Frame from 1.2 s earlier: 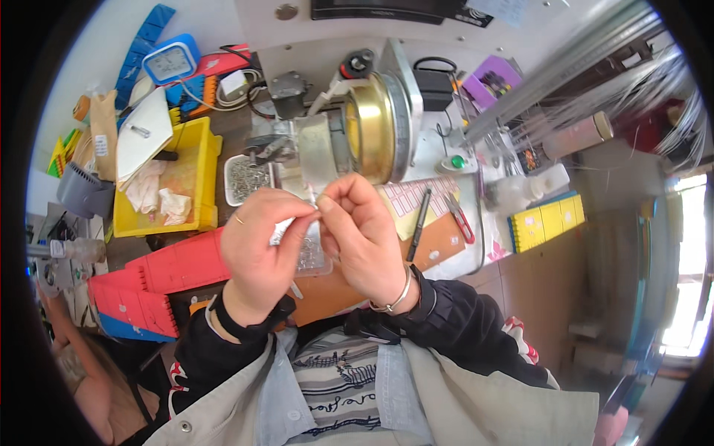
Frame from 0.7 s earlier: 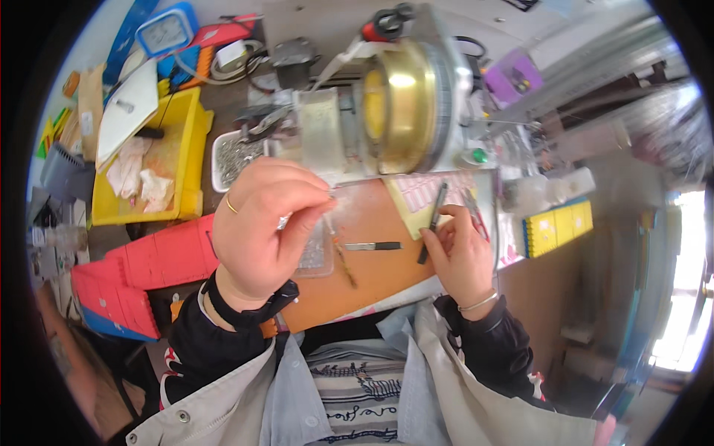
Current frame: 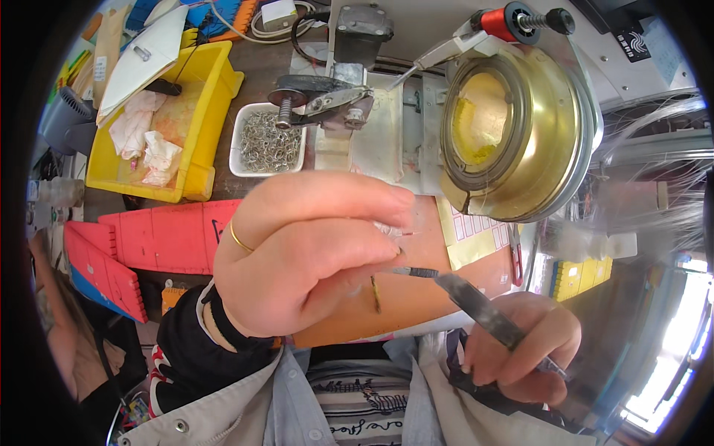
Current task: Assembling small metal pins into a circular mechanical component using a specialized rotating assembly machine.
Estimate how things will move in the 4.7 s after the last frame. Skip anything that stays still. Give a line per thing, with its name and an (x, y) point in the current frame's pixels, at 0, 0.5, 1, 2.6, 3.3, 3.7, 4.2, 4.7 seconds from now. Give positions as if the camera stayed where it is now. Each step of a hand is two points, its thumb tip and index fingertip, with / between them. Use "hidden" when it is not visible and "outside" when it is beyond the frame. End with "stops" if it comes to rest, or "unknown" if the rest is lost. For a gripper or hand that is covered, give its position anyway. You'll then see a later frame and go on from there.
black metal thread snips: (496, 323) (465, 303) (477, 316) (523, 317) (439, 289) (439, 284) (438, 296) (453, 286)
small metal pin with red thread: (399, 235) hidden hidden (418, 264) (416, 265) (415, 261) (418, 274) (418, 266)
left hand: (370, 239)/(374, 242) (381, 255)/(387, 249) (381, 268)/(385, 275) (385, 267)/(392, 261) (385, 275)/(393, 266) (391, 270)/(394, 260) (390, 285)/(395, 279) (392, 277)/(396, 277)
right hand: (532, 411)/(504, 372) (460, 389)/(453, 348) (525, 357)/(480, 359) (465, 314)/(454, 307) (437, 297)/(439, 272) (438, 293)/(442, 267) (443, 302)/(441, 282) (449, 293)/(456, 272)

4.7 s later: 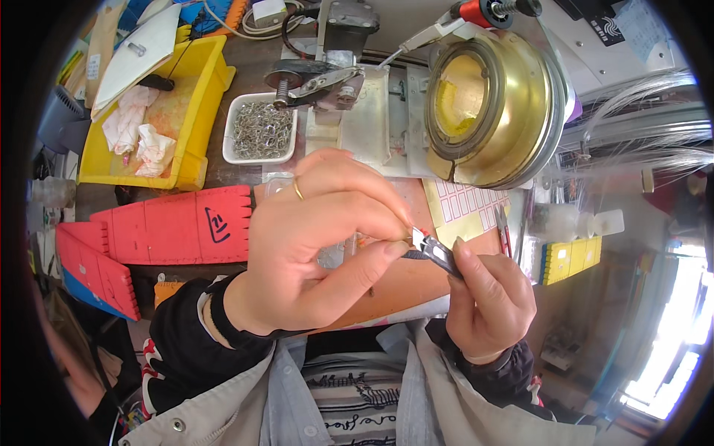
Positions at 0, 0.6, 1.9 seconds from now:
black metal thread snips: (444, 258) (473, 243) (534, 271)
left hand: (384, 250)/(388, 249) (380, 248)/(386, 251) (106, 262)/(108, 255)
right hand: (440, 272)/(446, 246) (464, 272)/(469, 244) (206, 327)/(186, 307)

